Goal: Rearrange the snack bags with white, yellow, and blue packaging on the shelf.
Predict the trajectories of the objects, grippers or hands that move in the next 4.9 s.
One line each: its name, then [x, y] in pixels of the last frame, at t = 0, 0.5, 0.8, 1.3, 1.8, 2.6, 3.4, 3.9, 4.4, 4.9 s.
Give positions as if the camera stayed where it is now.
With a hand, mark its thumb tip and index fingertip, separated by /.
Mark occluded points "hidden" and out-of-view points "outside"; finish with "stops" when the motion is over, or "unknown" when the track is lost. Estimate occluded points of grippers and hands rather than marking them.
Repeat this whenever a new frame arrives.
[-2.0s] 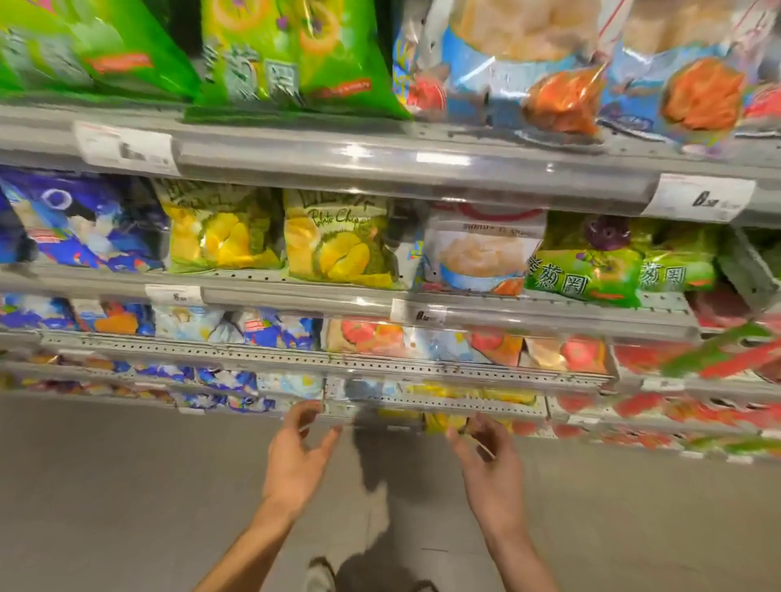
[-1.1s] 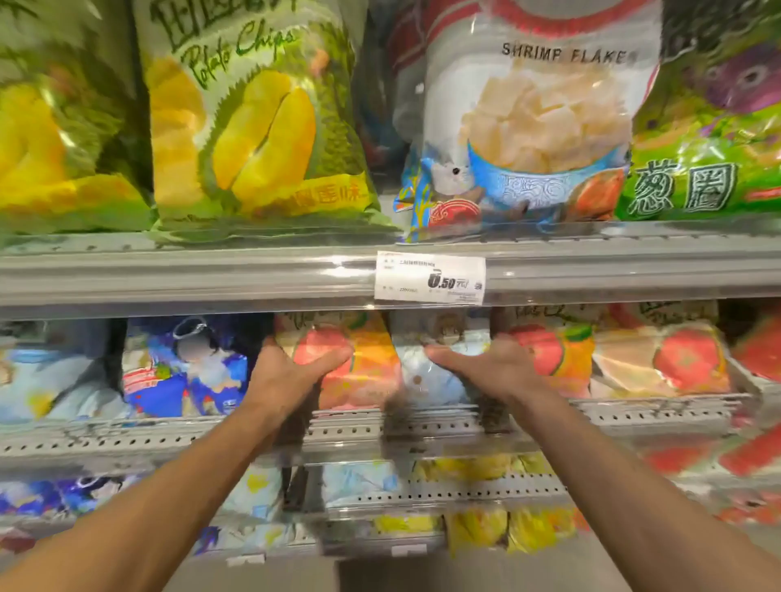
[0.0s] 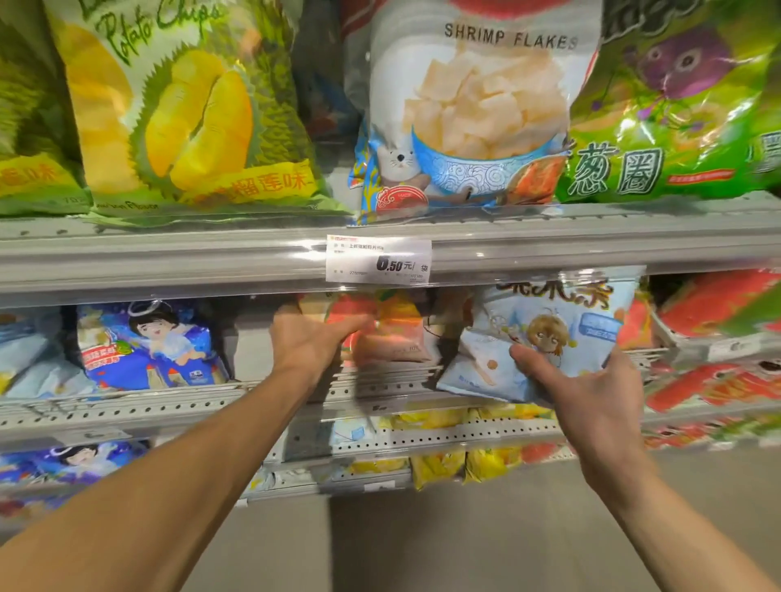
orange grapefruit chips bag: [381, 330] [417, 332] [408, 333] [450, 338] stops
light blue corn stick bag: [543, 336] [549, 366] [528, 367] [339, 371] [269, 342] [286, 344] [314, 344] stops
light blue corn stick bag: [27, 366] [27, 366] [27, 366] [27, 366] [27, 366] [27, 366] [32, 365] [25, 366] [13, 363] [120, 352]
dark blue angel snack bag: [149, 345] [149, 345] [149, 345] [149, 345] [149, 345] [149, 345] [132, 356] [155, 357] [145, 364] [283, 382]
left hand: [372, 308]/[335, 321] [434, 330]/[415, 318] [419, 345]/[399, 325] [173, 411]/[163, 396] [137, 456]/[134, 403] [145, 442]/[140, 381] outside outside outside [116, 344]/[93, 313]
right hand: [514, 350]/[547, 338] [532, 407]/[557, 381] [507, 408]/[532, 380] [309, 401]/[347, 366] [254, 321]/[307, 315] [269, 360]/[316, 332] [93, 372]/[136, 337] [108, 342]/[159, 340] [84, 349]/[155, 337] [212, 413]/[266, 393]

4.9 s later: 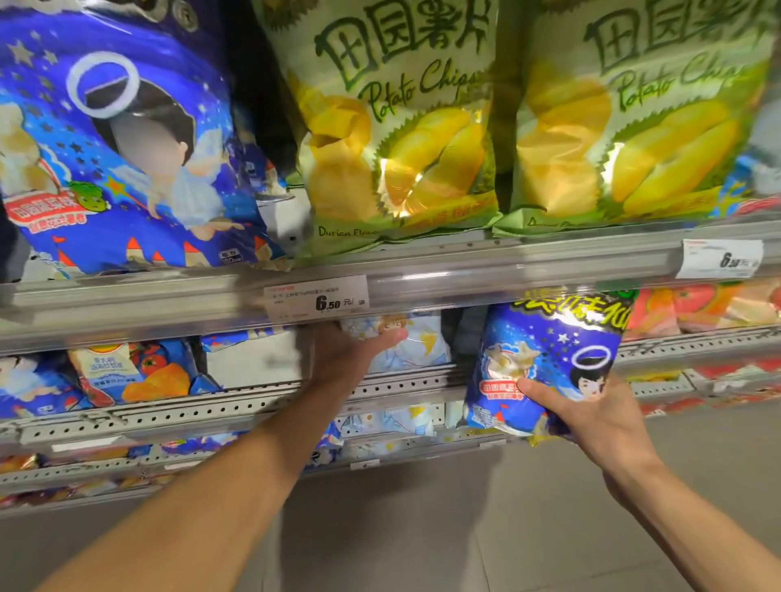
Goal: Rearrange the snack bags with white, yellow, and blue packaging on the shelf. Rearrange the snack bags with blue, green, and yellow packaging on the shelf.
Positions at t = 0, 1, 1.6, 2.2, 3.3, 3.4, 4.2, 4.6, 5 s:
light blue corn stick bag: [397, 339] [421, 341] stops
dark blue angel snack bag: [549, 360] [357, 394] [261, 365] [254, 364] [274, 358] [275, 359] [293, 352] stops
blue Lay's chips bag: [132, 372] [132, 372] [132, 372] [132, 372] [132, 372] [132, 372] [140, 372] [151, 370] [129, 367]
left hand: [405, 332]/[357, 306] [182, 406]/[195, 392] [123, 464]/[129, 413] [132, 462]/[130, 411] [130, 471]/[133, 412] [133, 464]/[135, 406] outside outside outside/[21, 341]
right hand: [520, 388]/[541, 370] [314, 439]/[349, 408] [224, 355]/[266, 347] [208, 354]/[263, 328] [242, 365]/[287, 330] [252, 372]/[289, 333] [98, 397]/[159, 357] [88, 377]/[149, 353] [97, 348]/[127, 366]

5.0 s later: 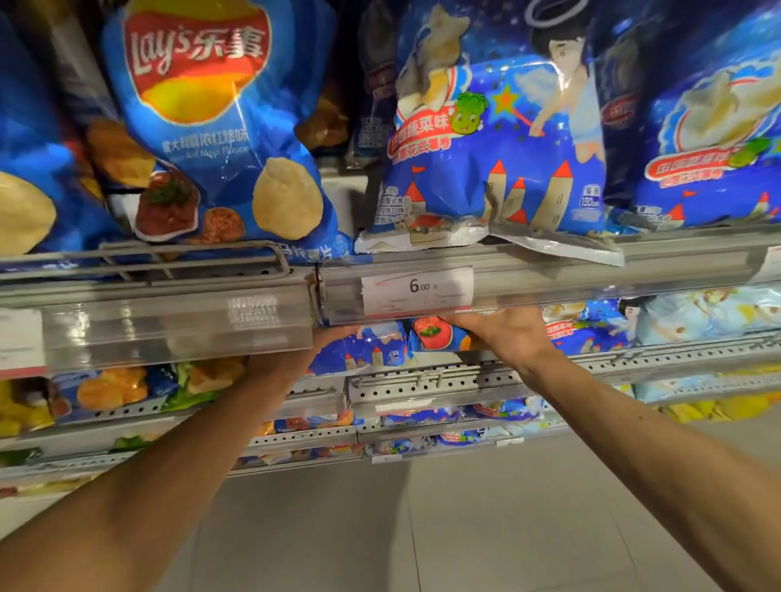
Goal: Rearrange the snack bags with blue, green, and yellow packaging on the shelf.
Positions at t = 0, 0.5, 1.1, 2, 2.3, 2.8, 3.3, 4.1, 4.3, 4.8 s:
dark blue angel snack bag: [360, 348] [406, 347] [444, 340] [466, 336] stops
blue Lay's chips bag: [442, 333] [537, 370] [591, 394] [332, 387] [307, 354] [308, 358] [321, 358] [341, 353] stops
blue Lay's chips bag: [112, 389] [112, 389] [112, 389] [112, 389] [112, 389] [112, 389] [112, 389] [99, 383] [110, 381] [75, 390]
left hand: [353, 315]/[333, 308] [409, 323]/[378, 314] [459, 340]/[413, 340] [190, 425]/[190, 409] [206, 448]/[196, 412] [212, 462]/[196, 419] [202, 452]/[194, 411] [64, 388]/[33, 362] [91, 382]/[72, 351] [77, 370]/[82, 384]
right hand: [442, 313]/[465, 331] [514, 402]/[533, 367] [562, 434]/[572, 400] [286, 413]/[344, 370] [303, 333]/[323, 317] [293, 353]/[316, 347] [295, 372]/[331, 342] [157, 389]/[210, 354] [158, 379]/[180, 356] [168, 363]/[207, 353]

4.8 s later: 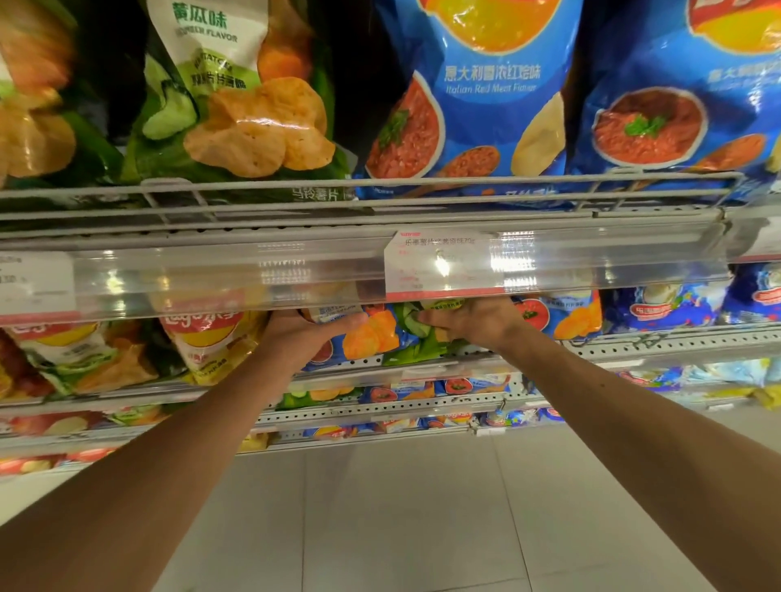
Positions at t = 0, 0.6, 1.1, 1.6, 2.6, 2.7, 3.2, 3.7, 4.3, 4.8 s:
blue Lay's chips bag: [348, 336] [359, 338] [447, 329] [456, 323] [470, 323] stops
green Lay's cucumber chips bag: [433, 327] [474, 342] [614, 381] [588, 394] [356, 341] [345, 336] [332, 341] stops
green Lay's cucumber chips bag: [83, 359] [83, 359] [83, 359] [83, 359] [83, 359] [83, 359] [83, 359] [83, 359] [83, 359] [96, 348]
left hand: [365, 315]/[333, 333] [373, 316]/[346, 318] [461, 310]/[409, 294] [477, 325]/[453, 312] [179, 435]/[178, 399] [180, 434]/[178, 399] [193, 442]/[185, 398] [198, 449]/[185, 398] [71, 427]/[59, 380] [85, 354]/[65, 317]
right hand: [421, 314]/[432, 310] [465, 336]/[497, 319] [585, 418]/[632, 393] [567, 440]/[607, 404] [338, 338]/[384, 309] [337, 323]/[368, 312] [326, 340]/[360, 310] [322, 350]/[365, 311] [234, 392]/[273, 358] [213, 356]/[247, 307]

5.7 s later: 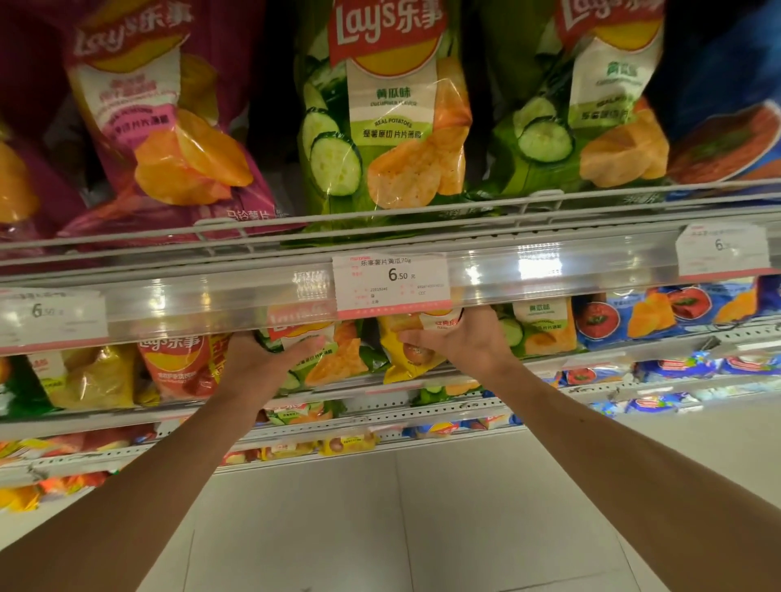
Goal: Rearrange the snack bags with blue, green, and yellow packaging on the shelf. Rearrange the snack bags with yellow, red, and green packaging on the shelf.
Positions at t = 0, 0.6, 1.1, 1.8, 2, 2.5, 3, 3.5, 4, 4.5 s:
green Lay's cucumber chips bag: [317, 354] [353, 349] [450, 333] [432, 339] stops
yellow Lay's chips bag: [417, 342] [497, 369] [604, 391] [504, 399] [420, 399] [323, 344] [326, 340] [327, 341] [335, 341] [335, 341]
yellow Lay's chips bag: [85, 377] [85, 377] [85, 377] [85, 377] [85, 377] [85, 377] [85, 377] [85, 377] [85, 377] [107, 373]
red Lay's chips bag: [181, 366] [181, 366] [181, 366] [181, 366] [181, 366] [181, 366] [181, 366] [181, 366] [181, 366] [198, 361]
left hand: [325, 340]/[296, 329] [360, 334]/[335, 318] [453, 322]/[422, 302] [409, 368]/[389, 341] [306, 415]/[300, 391] [204, 452]/[202, 409] [218, 456]/[206, 407] [223, 456]/[206, 398] [75, 430]/[61, 404] [77, 375]/[95, 375]
right hand: [400, 340]/[419, 305] [466, 394]/[505, 352] [564, 427]/[609, 397] [461, 442]/[513, 397] [370, 450]/[434, 400] [284, 350]/[357, 334] [288, 352]/[356, 336] [298, 372]/[364, 336] [206, 400]/[249, 358] [166, 382]/[228, 312]

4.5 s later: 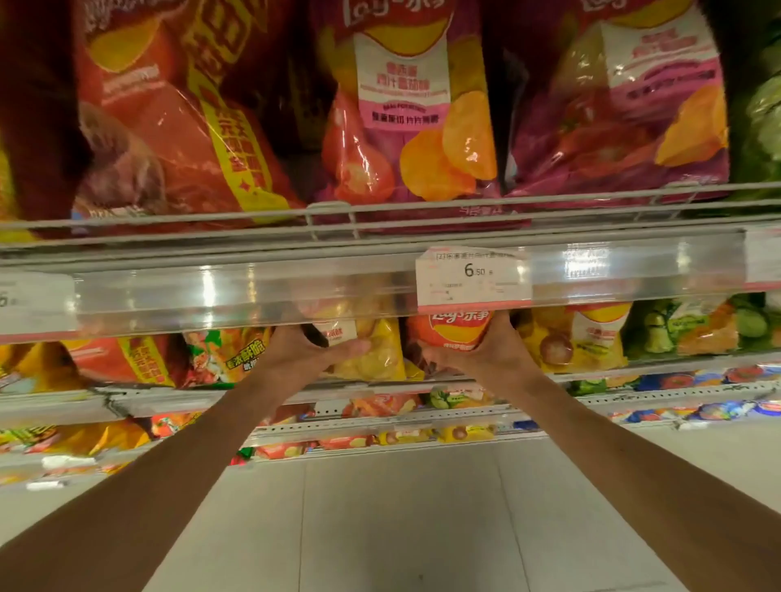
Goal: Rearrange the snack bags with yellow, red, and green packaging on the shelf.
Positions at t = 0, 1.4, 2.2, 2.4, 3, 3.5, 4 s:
yellow Lay's chips bag: [360, 345] [418, 338] [470, 329] [467, 333] [484, 341] stops
red Lay's chips bag: [451, 338] [595, 386] [648, 399] [616, 410] [386, 384] [353, 338] [363, 338]
left hand: [370, 344]/[340, 348] [435, 326]/[397, 303] [504, 347]/[462, 312] [509, 353]/[476, 312] [246, 427]/[230, 394] [253, 455]/[228, 402] [263, 452]/[232, 384]
right hand: [423, 357]/[464, 291] [560, 423]/[622, 365] [631, 449]/[669, 386] [596, 464]/[634, 396] [331, 430]/[416, 353] [315, 333]/[381, 295] [338, 347]/[400, 293]

